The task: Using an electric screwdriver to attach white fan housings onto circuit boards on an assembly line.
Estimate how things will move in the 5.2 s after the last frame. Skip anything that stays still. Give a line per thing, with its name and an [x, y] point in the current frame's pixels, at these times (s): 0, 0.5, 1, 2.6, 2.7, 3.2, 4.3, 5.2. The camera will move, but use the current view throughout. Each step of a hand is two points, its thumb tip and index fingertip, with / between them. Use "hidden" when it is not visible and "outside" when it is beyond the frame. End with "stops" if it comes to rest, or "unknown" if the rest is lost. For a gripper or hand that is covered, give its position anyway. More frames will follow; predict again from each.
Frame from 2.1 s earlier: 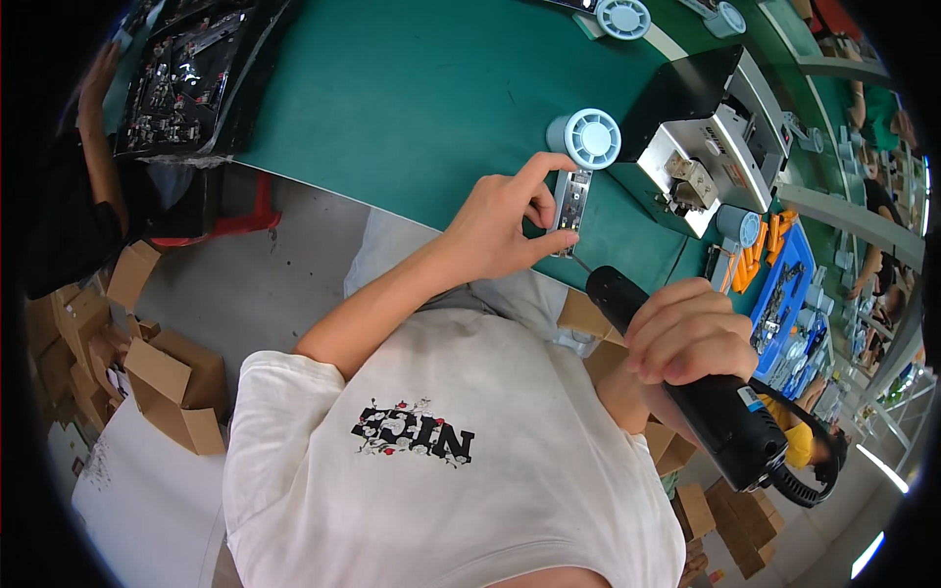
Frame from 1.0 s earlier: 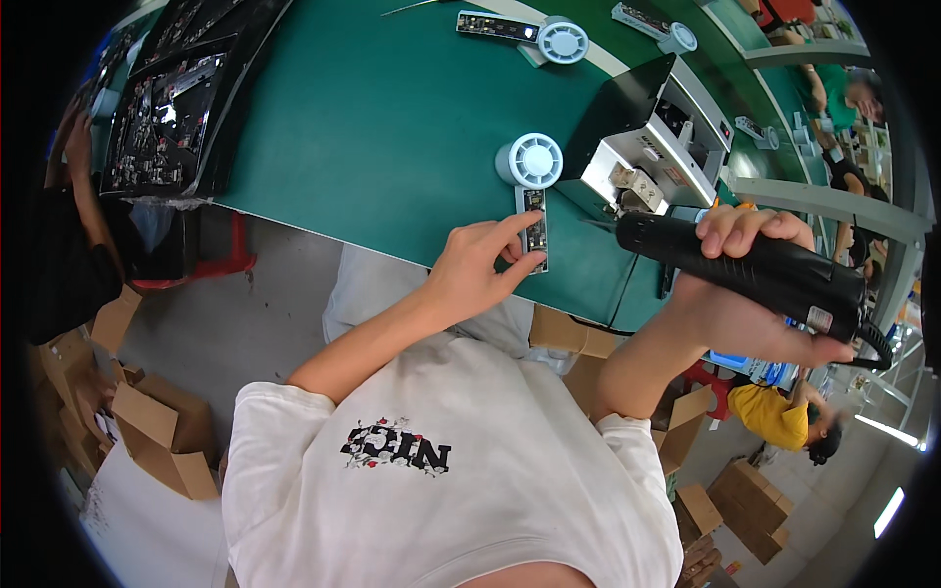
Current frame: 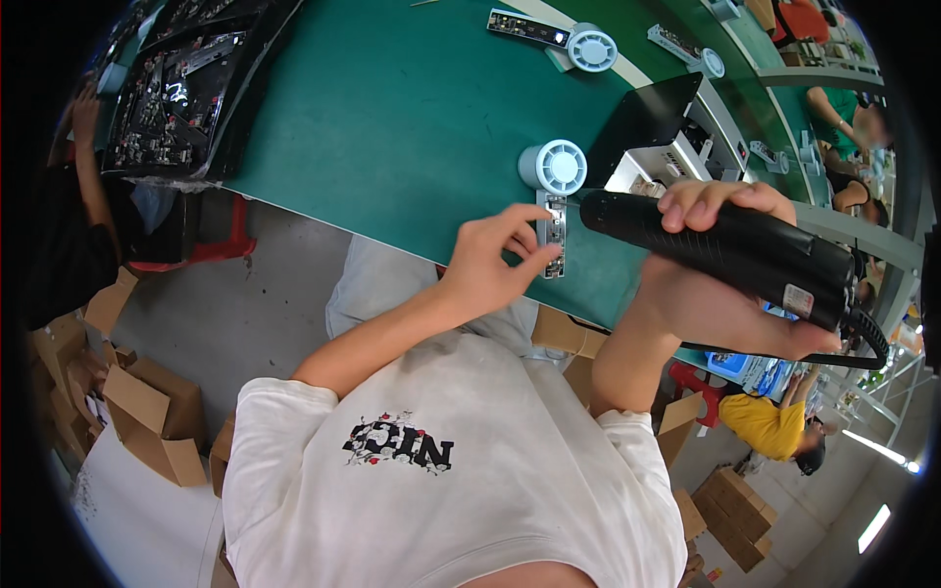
black electric screwdriver: [720, 250] [721, 292] [718, 298] [703, 244] [704, 243] [697, 247] [717, 273] [697, 243]
right hand: [824, 372]/[751, 192] [813, 428]/[763, 243] [812, 428]/[759, 250] [803, 367]/[725, 184] [802, 367]/[722, 185] [791, 386]/[713, 188] [809, 408]/[744, 215] [791, 370]/[707, 185]

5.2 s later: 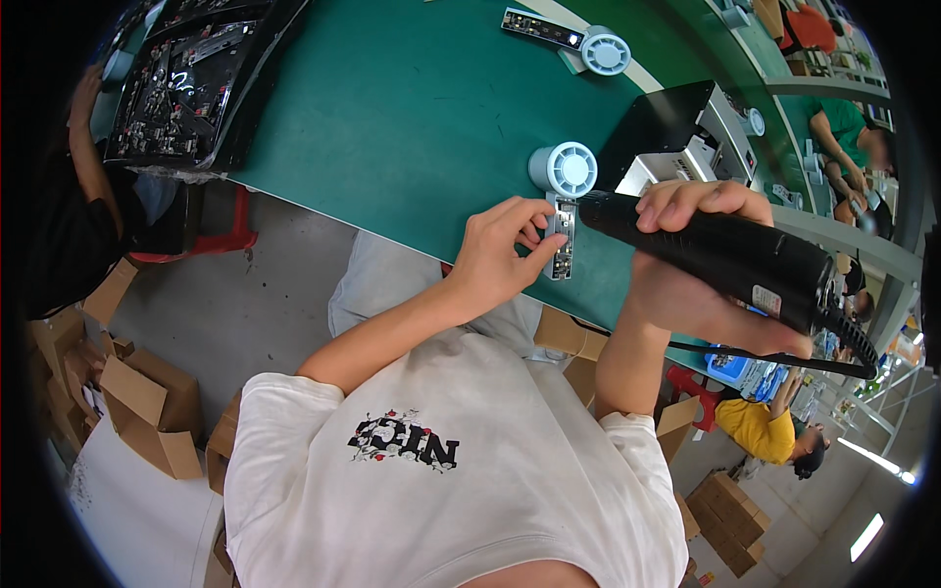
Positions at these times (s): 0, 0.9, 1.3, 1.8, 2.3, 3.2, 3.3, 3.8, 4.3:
black electric screwdriver: [707, 251] [813, 358] [821, 373] [815, 370] [812, 358] [828, 360] [827, 357] [820, 358] [829, 365]
pale blue handheld fan: [563, 198] [636, 103] [776, 91] [776, 119] stops
pale blue handheld fan: [751, 121] [751, 121] [751, 121] [751, 132] outside [345, 15] stops
pale blue handheld fan: hidden outside outside outside outside [658, 12] [674, 4] [435, 56] hidden
left hand: [558, 240]/[552, 215] [572, 135]/[573, 68] [715, 60]/[721, 48] [725, 130]/[723, 111] outside [690, 16]/outside [692, 8]/outside [400, 51]/[446, 35] outside
right hand: [793, 377]/[720, 194] [818, 452]/[849, 373] [833, 439]/[842, 382] [833, 436]/[837, 382] [834, 422]/[840, 373] [849, 418]/[846, 364] [850, 416]/[847, 362] [841, 419]/[846, 357] [844, 434]/[850, 359]

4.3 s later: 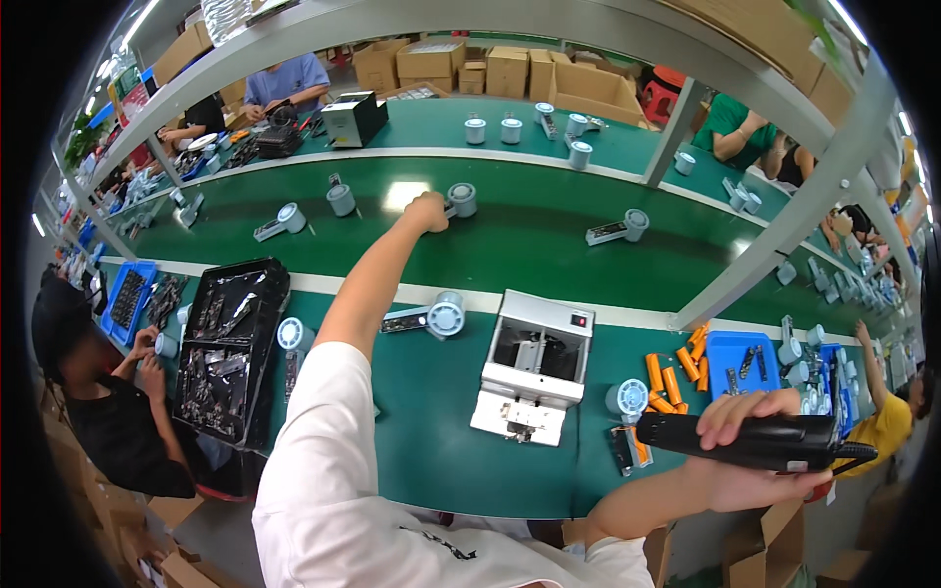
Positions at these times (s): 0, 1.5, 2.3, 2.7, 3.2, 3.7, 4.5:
black electric screwdriver: [740, 440] [505, 456] [472, 440] [465, 447] [474, 455] [456, 465] [562, 484]
pale blue handheld fan: [457, 201] [442, 444] [442, 444] [444, 444] [441, 444] [438, 448] [446, 437]
left hand: [440, 221]/[433, 209] [469, 501]/[459, 465] [470, 501]/[458, 464] [472, 501]/[461, 464] [469, 501]/[458, 464] [453, 498]/[458, 466] [493, 480]/[478, 451]
right hand: [830, 476]/[772, 405] [619, 510]/[497, 414] [550, 483]/[471, 399] [531, 507]/[462, 406] [558, 521]/[455, 431] [534, 516]/[429, 433] [678, 537]/[558, 453]

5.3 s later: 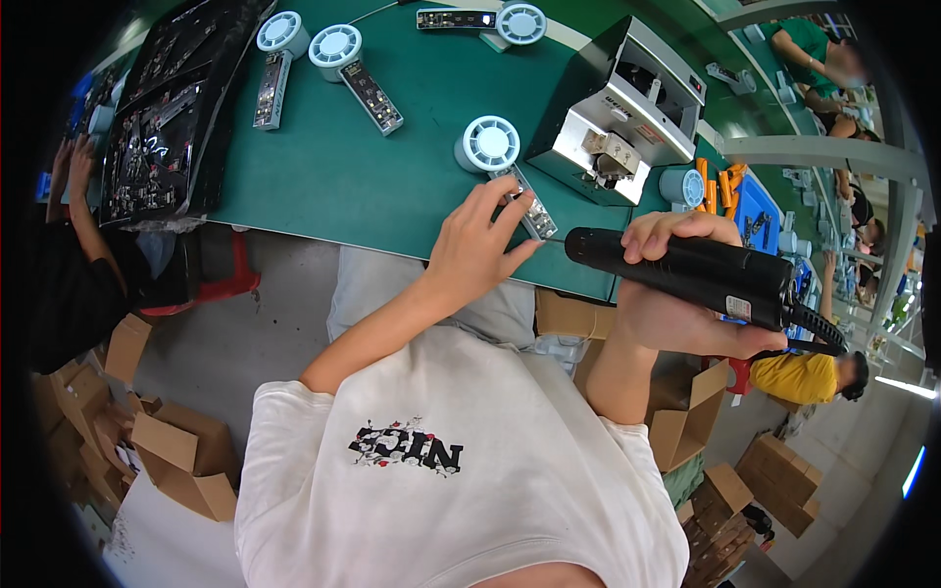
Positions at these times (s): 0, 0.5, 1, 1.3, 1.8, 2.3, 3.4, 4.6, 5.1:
black electric screwdriver: [681, 270] [668, 292] [749, 172] [758, 201] [755, 201] [744, 179] [700, 254] [685, 253] [767, 191]
right hand: [777, 373]/[692, 227] [739, 410]/[659, 253] [855, 262]/[755, 131] [856, 300]/[775, 152] [855, 297]/[771, 150] [856, 260]/[751, 132] [799, 348]/[719, 210] [766, 355]/[686, 213] [867, 294]/[790, 142]

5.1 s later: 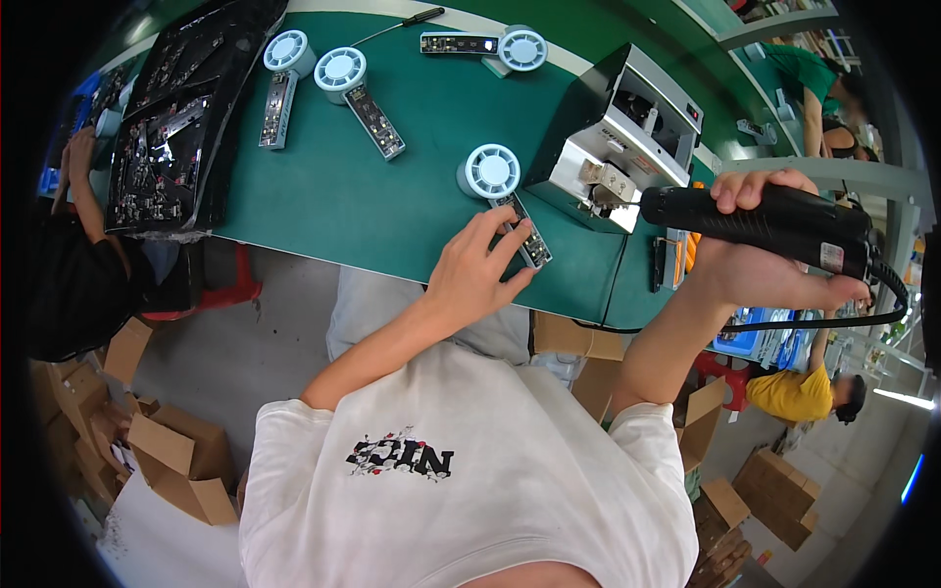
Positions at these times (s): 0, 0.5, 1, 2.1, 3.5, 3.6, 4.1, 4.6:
black electric screwdriver: [757, 223] [733, 211] [733, 206] [634, 185] [821, 286] [828, 282] [830, 284] [784, 217]
pale blue handheld fan: [501, 197] [497, 196] [499, 197] [497, 198] [717, 6] [686, 4] [679, 28] [679, 28]
pale blue handheld fan: hidden hidden hidden hidden outside outside outside [543, 217]
left hand: [527, 269]/[529, 226] [524, 267]/[526, 227] [525, 268]/[530, 225] [527, 268]/[528, 225] [623, 2]/[640, 7] [627, 3]/[639, 9] outside [446, 156]/[509, 162]
right hand: [854, 321]/[782, 175] [837, 308]/[749, 169] [840, 297]/[747, 162] [783, 276]/[633, 133] [863, 361]/[854, 285] [867, 352]/[854, 281] [874, 358]/[859, 283] [854, 289]/[783, 178]

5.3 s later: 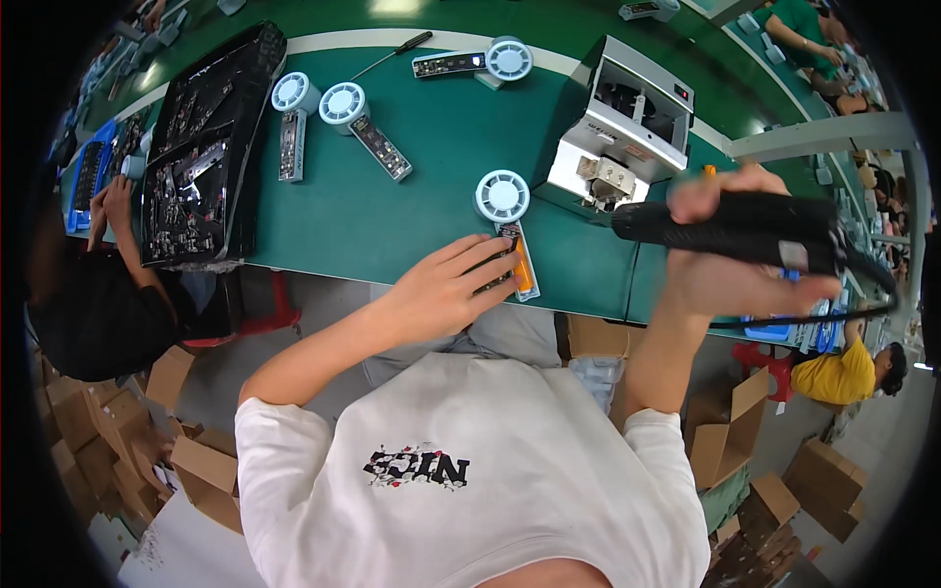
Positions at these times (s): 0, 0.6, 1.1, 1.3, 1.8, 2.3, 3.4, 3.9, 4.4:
black electric screwdriver: [728, 231] [736, 269] [662, 218] [652, 210] [631, 192] [623, 235] [691, 295] [656, 284] [628, 318]
pale blue handheld fan: [509, 225] [506, 224] [505, 223] [506, 223] [507, 223] [507, 224] [495, 205] stops
left hand: [480, 297]/[514, 276] [519, 307]/[531, 272] [527, 303]/[532, 270] [528, 303]/[532, 270] [529, 303]/[533, 272] [527, 301]/[532, 272] [536, 272]/[541, 249] stops
right hand: [838, 319]/[743, 180] [856, 366]/[763, 209] [809, 307]/[660, 155] [803, 292]/[652, 145] [777, 277]/[614, 130] [734, 350]/[588, 181] [809, 387]/[706, 243] [770, 387]/[656, 237] [715, 439]/[615, 281]

